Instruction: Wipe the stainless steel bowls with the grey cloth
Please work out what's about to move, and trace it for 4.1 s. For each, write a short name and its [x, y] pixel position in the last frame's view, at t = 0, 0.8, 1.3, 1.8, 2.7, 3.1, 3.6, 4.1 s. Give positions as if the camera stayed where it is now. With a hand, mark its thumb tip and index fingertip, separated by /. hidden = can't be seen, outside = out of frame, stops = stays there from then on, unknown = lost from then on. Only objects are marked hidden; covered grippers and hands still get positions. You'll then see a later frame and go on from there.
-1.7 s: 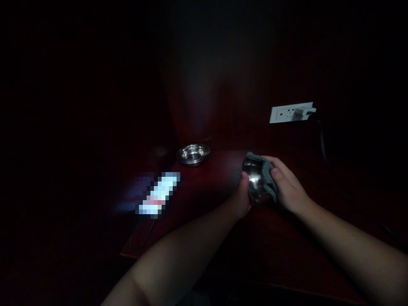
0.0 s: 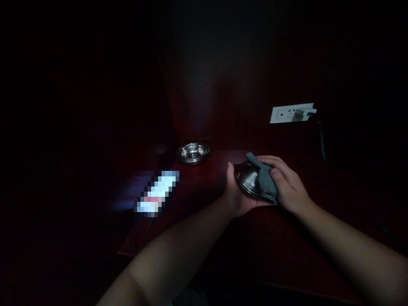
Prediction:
left hand: [230, 163]/[266, 167] [233, 163]/[263, 165] [242, 166]/[266, 170] [247, 169]/[263, 170] [259, 183]/[256, 160] [262, 185]/[255, 156] [267, 187]/[253, 156] [268, 185]/[253, 156]
right hand: [271, 170]/[257, 163] [260, 180]/[256, 161] [255, 184]/[257, 161] [259, 180]/[258, 161] [269, 170]/[259, 161] stops

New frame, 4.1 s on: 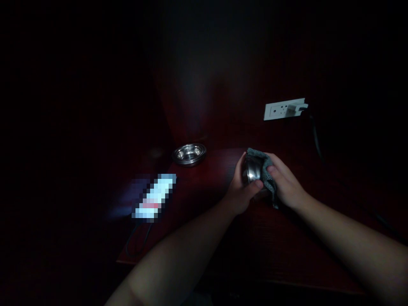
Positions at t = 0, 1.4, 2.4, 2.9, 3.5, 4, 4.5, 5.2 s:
stainless steel bowl: [254, 173] [253, 175] [253, 173] [252, 173] [252, 173] [249, 173] stops
left hand: [264, 182]/[248, 154] [256, 178]/[249, 155] [263, 184]/[248, 154] [262, 183]/[248, 154] [262, 183]/[249, 155] [243, 171]/[244, 159] [237, 168]/[250, 164] [241, 166]/[256, 167]
right hand: [267, 166]/[256, 157] [265, 169]/[256, 158] [265, 168]/[257, 157] [264, 169]/[255, 157] [264, 170]/[256, 157] [261, 173]/[255, 155] [255, 178]/[253, 154] [256, 176]/[254, 155]

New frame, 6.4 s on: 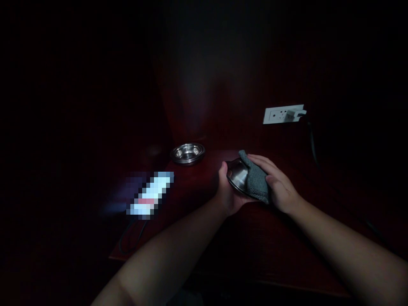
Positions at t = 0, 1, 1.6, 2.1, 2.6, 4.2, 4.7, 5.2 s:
stainless steel bowl: [241, 178] [242, 179] [248, 177] [258, 179] [255, 177] [249, 174] [253, 179] [250, 177]
grey cloth: [256, 178] [258, 179] [259, 173] [273, 174] [269, 176] [261, 169] [265, 169] [262, 169]
left hand: [224, 161]/[253, 164] [233, 164]/[257, 169] [258, 180]/[244, 156] [284, 219]/[256, 155] [279, 210]/[247, 153] [265, 190]/[242, 155] [280, 203]/[244, 155] [270, 191]/[240, 156]
right hand: [265, 176]/[248, 159] [246, 189]/[247, 159] [258, 175]/[252, 159] [269, 160]/[248, 160] [268, 161]/[248, 160] [262, 168]/[255, 158] [268, 168]/[258, 161] [263, 169]/[253, 159]

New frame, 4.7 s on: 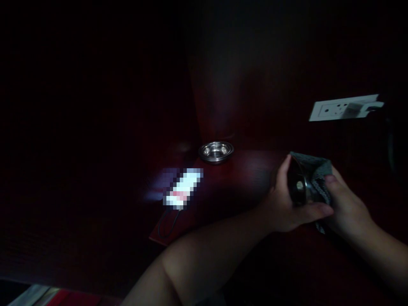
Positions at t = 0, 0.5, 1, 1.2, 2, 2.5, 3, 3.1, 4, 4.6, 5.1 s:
stainless steel bowl: [302, 185] [296, 182] [284, 178] [285, 181] [299, 183] [300, 183] [302, 183] [302, 184] [304, 185] stops
grey cloth: [317, 175] [312, 175] [303, 180] [303, 179] [318, 178] [318, 181] [316, 179] [317, 179] [320, 180] [325, 180] [326, 182]
left hand: [345, 220]/[288, 157] [329, 204]/[282, 157] [278, 167]/[300, 170] [277, 170]/[310, 178] [325, 203]/[301, 161] [322, 200]/[304, 160] [341, 224]/[296, 157] [340, 226]/[296, 158] unknown
right hand: [323, 175]/[304, 165] [314, 175]/[298, 162] [297, 186]/[297, 159] [300, 187]/[297, 161] [313, 186]/[302, 161] [339, 185]/[300, 161] [321, 175]/[305, 158] [321, 175]/[306, 158] [317, 177]/[306, 159] [325, 172]/[305, 158] [325, 167]/[300, 159]

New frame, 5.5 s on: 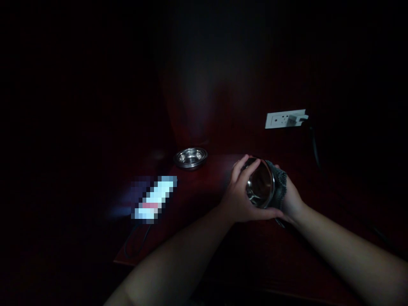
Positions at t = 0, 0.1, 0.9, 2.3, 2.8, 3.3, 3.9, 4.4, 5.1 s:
stainless steel bowl: [261, 183] [261, 183] [251, 175] [240, 180] [248, 182] [249, 179] [241, 177] [247, 179] [251, 178]
grey cloth: [279, 184] [279, 184] [261, 179] [256, 185] [262, 182] [262, 180] [258, 182] [263, 181] [264, 181]
left hand: [283, 222]/[260, 161] [282, 222]/[259, 160] [255, 184]/[248, 159] [230, 167]/[255, 167] [241, 170]/[263, 173] [243, 179]/[254, 174] [235, 169]/[255, 170] [240, 173]/[257, 171] [248, 180]/[257, 178]
right hand: [273, 164]/[249, 165] [273, 164]/[248, 166] [260, 177]/[257, 159] [247, 198]/[249, 164] [255, 190]/[252, 163] [259, 184]/[255, 159] [248, 191]/[251, 161] [256, 187]/[254, 159] [261, 182]/[255, 160]

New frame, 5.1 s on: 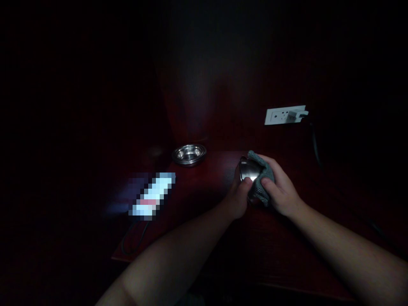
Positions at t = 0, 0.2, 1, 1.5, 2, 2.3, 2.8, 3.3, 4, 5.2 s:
stainless steel bowl: [250, 174] [251, 174] [251, 174] [250, 172] [245, 174] [245, 178] [251, 182] [251, 181] [249, 180] [262, 180]
left hand: [247, 177]/[257, 174] [253, 178]/[254, 166] [257, 179]/[247, 156] [255, 179]/[246, 156] [241, 170]/[253, 166] [236, 165]/[258, 166] [245, 168]/[257, 164] [239, 170]/[258, 165] [235, 166]/[259, 167] [294, 221]/[248, 157]
right hand: [260, 179]/[255, 156] [259, 179]/[254, 156] [256, 186]/[254, 157] [253, 187]/[254, 156] [248, 191]/[253, 156] [248, 190]/[252, 158] [253, 187]/[255, 159] [257, 188]/[257, 160] [250, 191]/[254, 162] unknown

